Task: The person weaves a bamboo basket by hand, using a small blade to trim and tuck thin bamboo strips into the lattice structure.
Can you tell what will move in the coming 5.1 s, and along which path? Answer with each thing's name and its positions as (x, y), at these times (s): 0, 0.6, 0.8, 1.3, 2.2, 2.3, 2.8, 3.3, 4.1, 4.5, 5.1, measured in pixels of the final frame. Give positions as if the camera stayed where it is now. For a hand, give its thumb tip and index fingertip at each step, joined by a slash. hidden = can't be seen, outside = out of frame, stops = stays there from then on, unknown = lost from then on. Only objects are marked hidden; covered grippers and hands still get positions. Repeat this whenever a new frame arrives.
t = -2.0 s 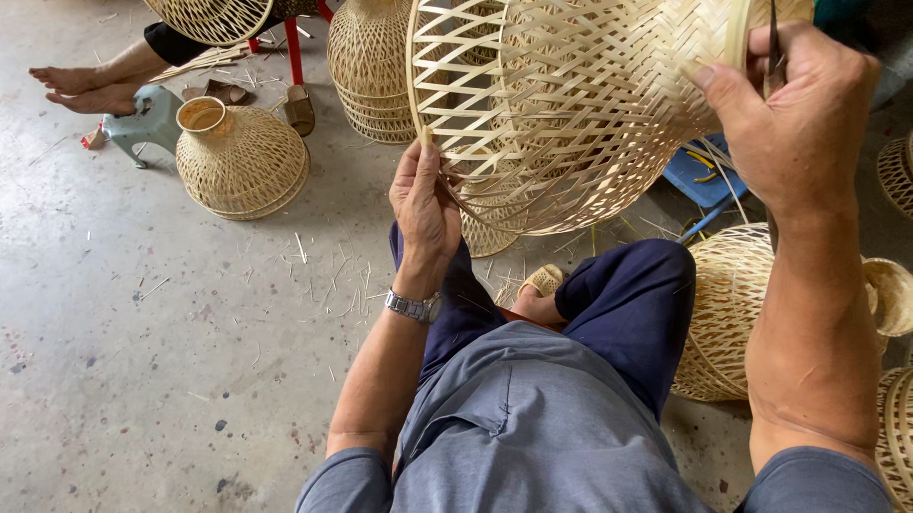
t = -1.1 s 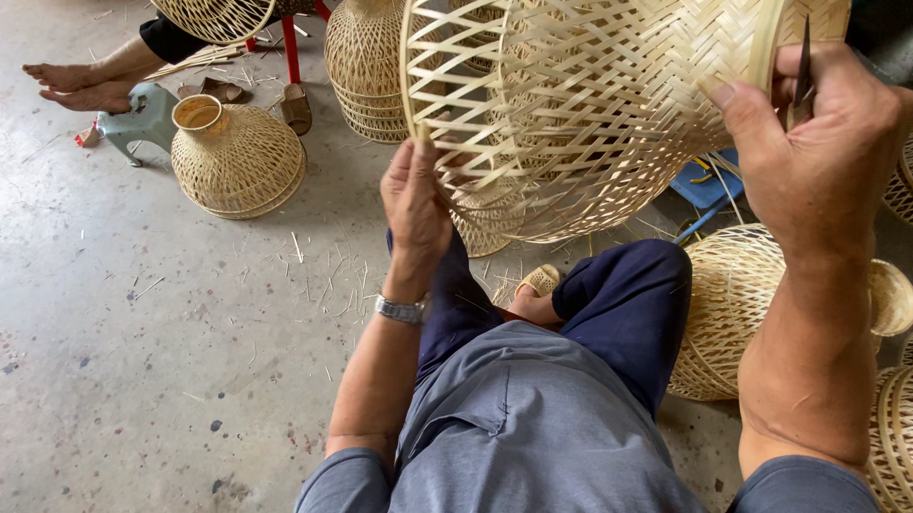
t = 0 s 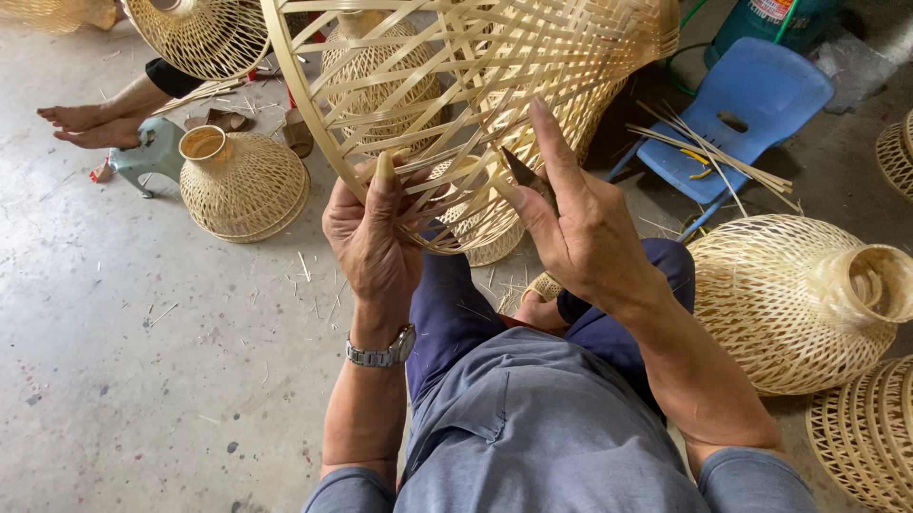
woven bamboo basket: (464, 97) (473, 100) (478, 98) (486, 98) (502, 95) (502, 90) (516, 86) (514, 119) (527, 117) (554, 116) (630, 131)
small knife with wooden handle: (531, 177) (525, 168) hidden hidden (620, 182) (642, 186) (705, 215) (776, 197) (789, 241) (695, 170) (783, 70)
left hand: (379, 171)/(392, 158) (379, 172)/(394, 158) (378, 172)/(394, 155) (363, 168)/(376, 152) (338, 126)/(356, 117) (332, 113)/(351, 103) (327, 71)/(354, 69) (358, 58)/outside (350, 131)/(349, 82) (381, 150)/(379, 114) (503, 191)/(477, 162)
right hand: (510, 193)/(545, 103) (505, 185)/(520, 116) (509, 182)/(514, 123) (577, 149)/(581, 102) (560, 195)/(573, 88) (557, 201)/(562, 90) (559, 200)/(532, 112) (571, 193)/(522, 167) (761, 106)/(810, 42) (624, 193)/(671, 124) (722, 96)/(726, 45)

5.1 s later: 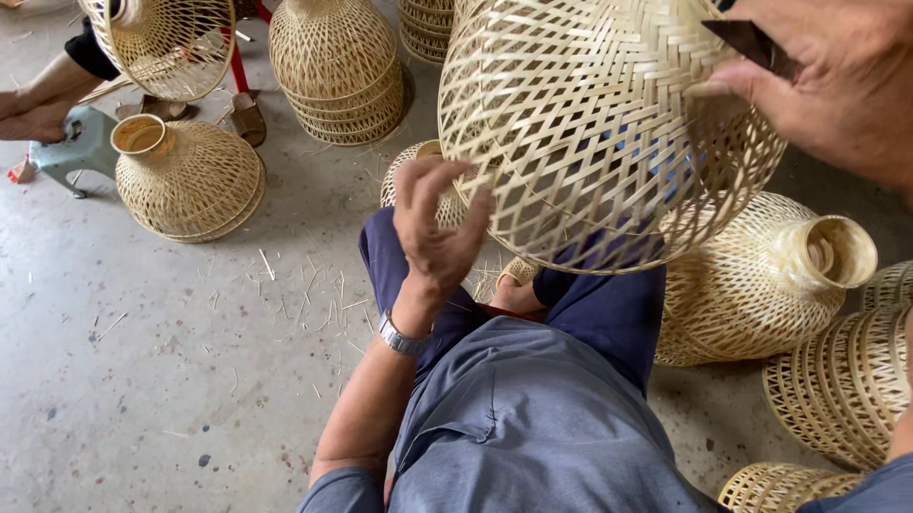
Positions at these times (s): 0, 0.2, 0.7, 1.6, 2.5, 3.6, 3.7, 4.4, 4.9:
woven bamboo basket: (611, 114) (622, 128) (672, 158) (673, 135) (697, 130) (704, 120) (703, 122) (693, 122) (649, 123)
small knife with wooden handle: (763, 48) (767, 34) (792, 53) (803, 47) (852, 191) (901, 304) (896, 303) (866, 272) (743, 304)
left hand: (480, 180)/(452, 151) (539, 200)/(528, 176) (578, 215)/(568, 196) (544, 192)/(509, 154) (581, 171)/(511, 120) (583, 201)/(459, 115) (585, 202)/(460, 115) (561, 176)/(459, 104) (574, 173)/(450, 84)
right hand: (702, 76)/(707, 23) (726, 72)/(716, 37) (754, 97)/(750, 99) (770, 87)/(802, 75) (789, 188)/(823, 180) (811, 245)/(816, 238) (811, 247)/(819, 242) (790, 230)/(832, 213) (690, 254)/(738, 264)

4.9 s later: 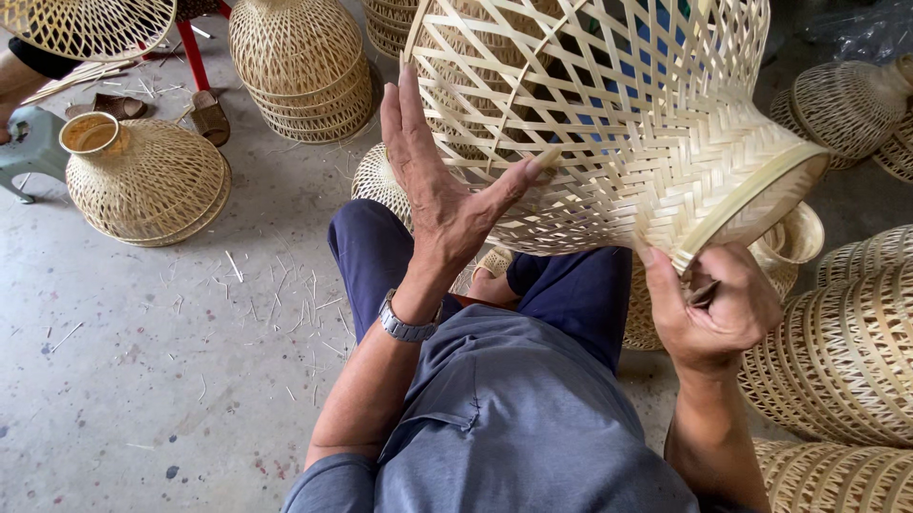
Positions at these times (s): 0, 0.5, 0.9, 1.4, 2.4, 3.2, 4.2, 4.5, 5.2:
woven bamboo basket: (606, 121) (569, 134) (543, 152) (553, 124) (582, 161) (601, 158) (579, 171) (583, 172) (619, 170)
small knife with wooden handle: (702, 294) (708, 257) (709, 224) hidden hidden hidden hidden hidden hidden
left hand: (538, 172)/(410, 86) (424, 103)/(380, 60) (420, 169)/(459, 142) (566, 270)/(604, 214) (612, 309)/(631, 259) (623, 303)/(652, 253) (610, 293)/(642, 229) (610, 320)/(644, 224) (575, 301)/(606, 262)
right hand: (652, 248)/(696, 256) (662, 229)/(683, 228) (664, 204)/(683, 198) unknown

